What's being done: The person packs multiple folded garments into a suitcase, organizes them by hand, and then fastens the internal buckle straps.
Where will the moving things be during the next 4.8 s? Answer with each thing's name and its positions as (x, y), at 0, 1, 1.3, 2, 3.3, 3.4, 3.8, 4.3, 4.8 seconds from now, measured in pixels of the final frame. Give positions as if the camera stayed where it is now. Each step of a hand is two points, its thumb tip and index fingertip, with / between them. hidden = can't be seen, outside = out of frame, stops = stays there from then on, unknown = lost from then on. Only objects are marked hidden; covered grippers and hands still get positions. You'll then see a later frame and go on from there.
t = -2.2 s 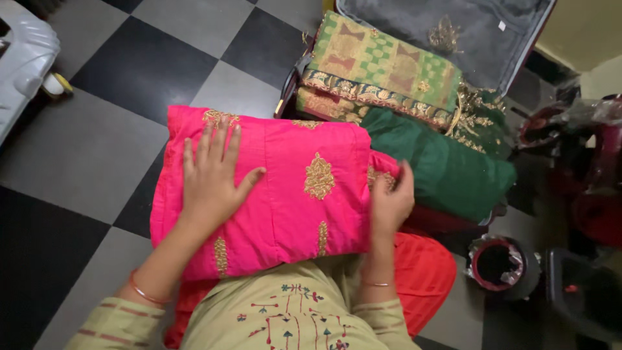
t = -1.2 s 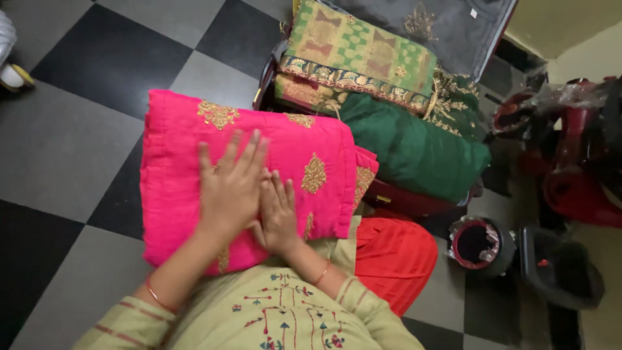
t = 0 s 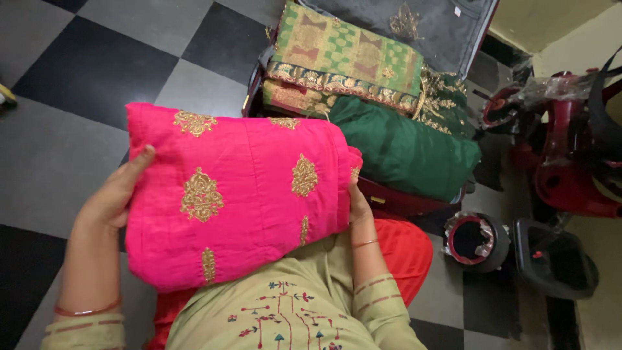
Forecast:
folded pink garment with gold embroidery: (243, 192) (494, 81) (516, 90) (385, 118) (393, 121) (391, 120) (404, 122) (391, 117) (441, 139)
left hand: (155, 151)/(172, 156) (404, 21)/(405, 11) outside (374, 49)/(370, 57) (425, 92)/(414, 56) (425, 87)/(415, 53) (405, 87)/(366, 43) (392, 71)/(377, 65) (507, 82)/(504, 46)
right hand: (351, 180)/(329, 171) outside outside (469, 120)/(517, 113) (431, 113)/(437, 97) (450, 129)/(451, 122) (500, 153)/(501, 154) (463, 117)/(459, 118) (483, 177)/(492, 175)

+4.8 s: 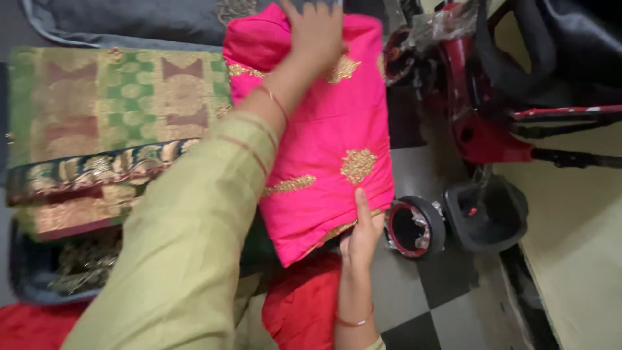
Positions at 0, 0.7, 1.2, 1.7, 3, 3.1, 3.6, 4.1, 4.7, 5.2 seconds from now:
folded pink garment with gold embroidery: (316, 131) (301, 153) (305, 155) (300, 145) (294, 126) stops
grey suitcase strap with ring buckle: hidden hidden hidden hidden (382, 150) (382, 145) (384, 134) (337, 48) (294, 121) (289, 119)
left hand: (354, 47)/outside (307, 105)/(283, 69) (306, 114)/(288, 77) (300, 116)/(290, 79) outside outside outside outside (26, 212)/(65, 224) (7, 169)/(18, 178)
right hand: (360, 191)/(372, 176) (323, 80)/(323, 69) (335, 78)/(324, 84) (357, 90)/(357, 85) (379, 145)/(376, 146) (389, 136)/(385, 137) (375, 132)/(379, 135) (362, 37)/(363, 42) (281, 114)/(284, 115) (285, 117)/(289, 116)

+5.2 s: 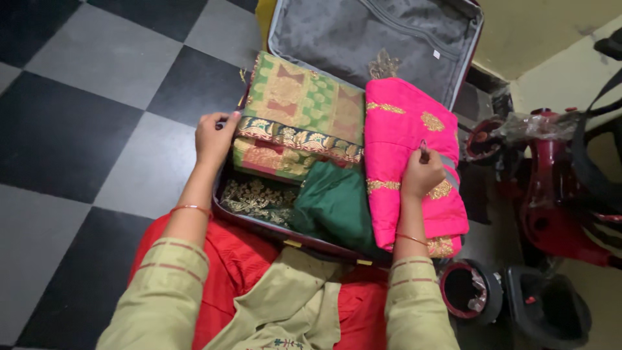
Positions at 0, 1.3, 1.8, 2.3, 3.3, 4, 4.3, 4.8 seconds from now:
grey suitcase strap with ring buckle: (424, 151) (424, 153) (413, 157) (424, 158) (427, 162) stops
grey suitcase strap with disc buckle: (223, 123) (231, 116) (231, 121) (232, 122) (223, 120) (225, 96) (223, 85) (309, 34)
left hand: (231, 116)/(227, 125) (233, 112)/(233, 112) (220, 112)/(223, 111) (231, 113)/(229, 126) (215, 112)/(216, 112) (226, 83)/(219, 94) (220, 70)/(207, 80) (306, 41)/(302, 51)
right hand: (421, 149)/(423, 149) (420, 151)/(421, 152) (409, 159)/(413, 159) (420, 162)/(425, 158) (430, 164)/(430, 160) stops

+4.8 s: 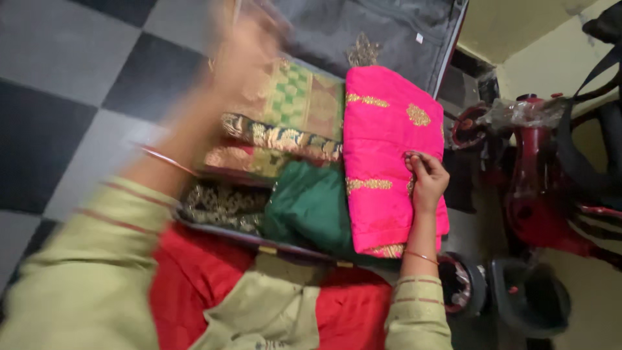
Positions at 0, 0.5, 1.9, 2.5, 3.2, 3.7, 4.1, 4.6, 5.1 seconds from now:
grey suitcase strap with ring buckle: (412, 157) (427, 157) (424, 153) (421, 153) (421, 135) (363, 154) stops
grey suitcase strap with disc buckle: (272, 24) (297, 133) (200, 117) (175, 90) (347, 136) (355, 147) stops
left hand: (274, 31)/(272, 41) (302, 141)/(304, 143) (192, 118)/(200, 108) (168, 57)/(173, 67) (346, 140)/(339, 148) (354, 147)/(345, 152) (355, 149)/(348, 140) stops
right hand: (415, 158)/(415, 153) (428, 158)/(425, 157) (426, 154)/(423, 155) (425, 154)/(421, 156) (422, 131)/(415, 135) (368, 147)/(363, 150) (366, 144)/(362, 130) (366, 151)/(365, 118) (366, 140)/(363, 136)

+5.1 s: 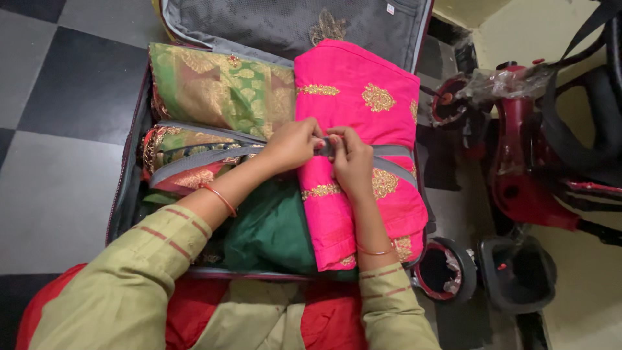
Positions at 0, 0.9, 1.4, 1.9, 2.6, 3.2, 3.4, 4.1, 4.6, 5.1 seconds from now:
grey suitcase strap with ring buckle: (331, 146) (373, 167) (384, 172) (428, 157) (340, 157) (350, 157) (389, 161) (553, 208) (330, 158) (327, 163)
grey suitcase strap with disc buckle: (323, 145) (310, 139) (308, 137) (305, 132) (273, 134) (181, 163) (172, 154) (22, 63) (321, 153) (320, 167)
left hand: (321, 141)/(315, 137) (307, 134)/(303, 135) (304, 132)/(301, 134) (300, 130)/(297, 132) (271, 127)/(276, 143) (196, 163)/(188, 148) (181, 152)/(160, 148) (109, 97)/(116, 86) (313, 152)/(307, 157) (314, 163)/(316, 167)
right hand: (334, 135)/(331, 131) (374, 165)/(372, 163) (384, 176)/(391, 157) (429, 152)/(436, 152) (340, 160)/(346, 157) (352, 159)/(356, 158) (391, 160)/(391, 153) (569, 170)/(560, 173) (337, 156)/(331, 153) (329, 163)/(323, 160)

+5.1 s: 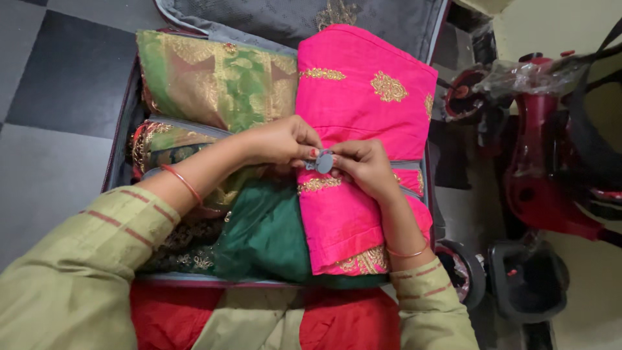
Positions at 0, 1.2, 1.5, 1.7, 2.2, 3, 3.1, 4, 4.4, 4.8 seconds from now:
grey suitcase strap with ring buckle: (329, 158) (328, 157) (327, 155) (328, 154) (330, 158) (344, 155) (347, 152) (372, 162) (392, 167) (351, 174)
grey suitcase strap with disc buckle: (323, 162) (320, 158) (318, 156) (320, 155) (321, 155) (280, 143) (266, 142) (209, 153) (155, 121) (304, 195)
left hand: (316, 157)/(318, 162) (315, 146)/(314, 157) (313, 148)/(313, 158) (319, 151)/(309, 161) (319, 153)/(311, 158) (277, 128)/(272, 125) (264, 131)/(258, 129) (196, 164)/(193, 146) (168, 128)/(173, 126) (295, 194)/(295, 191)
right hand: (332, 158)/(326, 155) (328, 153)/(326, 155) (326, 154)/(326, 155) (326, 152)/(325, 154) (333, 157)/(330, 153) (353, 152)/(354, 147) (355, 154)/(356, 148) (377, 167)/(378, 164) (390, 172)/(389, 166) (354, 173)/(350, 166)

